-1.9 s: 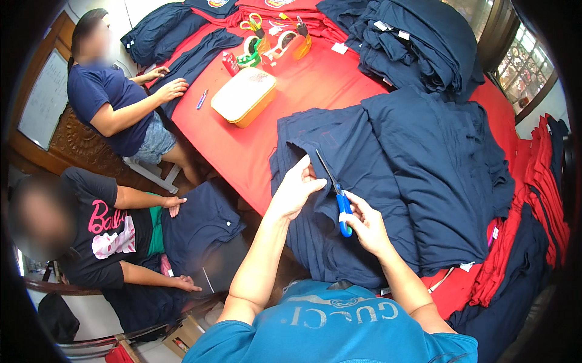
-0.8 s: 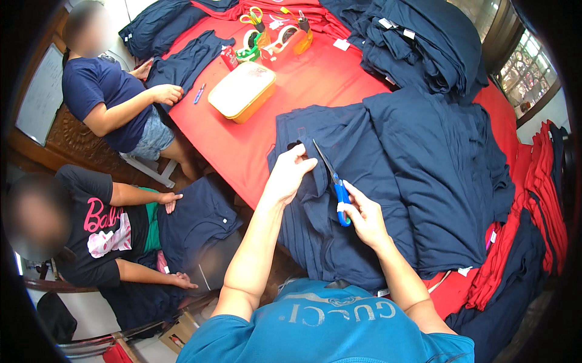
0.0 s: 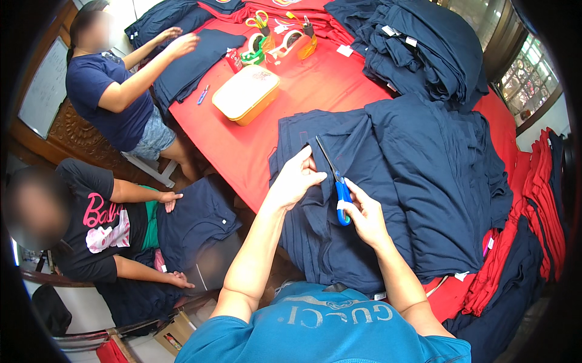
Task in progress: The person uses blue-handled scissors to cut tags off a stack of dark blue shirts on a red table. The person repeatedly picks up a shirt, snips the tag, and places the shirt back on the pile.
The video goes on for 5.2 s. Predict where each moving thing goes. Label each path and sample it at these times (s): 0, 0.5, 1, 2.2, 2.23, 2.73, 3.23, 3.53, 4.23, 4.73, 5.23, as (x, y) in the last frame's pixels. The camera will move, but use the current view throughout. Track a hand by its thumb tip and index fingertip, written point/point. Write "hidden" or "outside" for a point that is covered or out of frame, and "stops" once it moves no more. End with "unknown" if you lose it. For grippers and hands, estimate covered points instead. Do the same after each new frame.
blue-handled scissors: (339, 181) (340, 185) (365, 212) (506, 279) (501, 282) (350, 314) (340, 318) (340, 318) (341, 315) stops
dark blue shirt: (353, 176) (352, 181) (339, 195) (348, 219) (346, 219) (346, 240) stops
left hand: (326, 176)/(326, 149) (320, 179)/(319, 156) (307, 159)/(304, 140) (321, 277)/(313, 275) (324, 278)/(314, 277) (315, 295)/(310, 295) (323, 298)/(328, 283) (324, 296)/(329, 283) (326, 298)/(332, 285) (328, 298)/(334, 285) (329, 303)/(336, 285)
right hand: (342, 205)/(346, 181) (347, 201)/(340, 186) (369, 239)/(365, 212) (504, 265)/(510, 265) (497, 274)/(504, 273) (345, 332)/(358, 311) (337, 336)/(351, 319) (336, 336)/(350, 318) (336, 334)/(351, 315) (338, 334)/(351, 315) (340, 333)/(350, 312)

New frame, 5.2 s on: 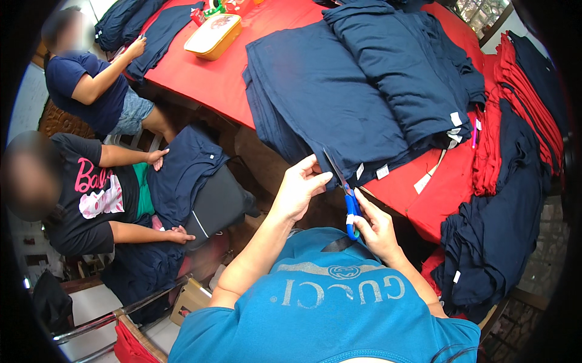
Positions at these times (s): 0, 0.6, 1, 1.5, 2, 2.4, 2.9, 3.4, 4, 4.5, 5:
blue-handled scissors: (348, 193) (349, 193) (346, 196) (343, 194) (342, 191) (339, 185) (346, 167) (304, 200) (452, 43) (472, 171) (360, 162)
dark blue shirt: (325, 94) (320, 94) (323, 95) (323, 95) (324, 95) (322, 95) (323, 99) (319, 98) (369, 67) (389, 67) (389, 67)
left hand: (329, 175)/(331, 157) (266, 154)/(304, 150) (316, 165)/(322, 156) (321, 169)/(324, 156) (324, 175)/(326, 154) (318, 163)/(322, 145) (332, 185)/(337, 176) (313, 185)/(320, 191) (292, 161)/(290, 158) (306, 164)/(296, 162) (342, 203)/(339, 198)
right hand: (353, 220)/(356, 191) (358, 216)/(354, 193) (352, 222)/(356, 191) (348, 221)/(353, 189) (350, 214)/(351, 187) (344, 209)/(346, 183) (350, 196)/(351, 171) (329, 207)/(307, 186) (447, 52)/(449, 42) (466, 175)/(475, 163) (349, 186)/(364, 161)

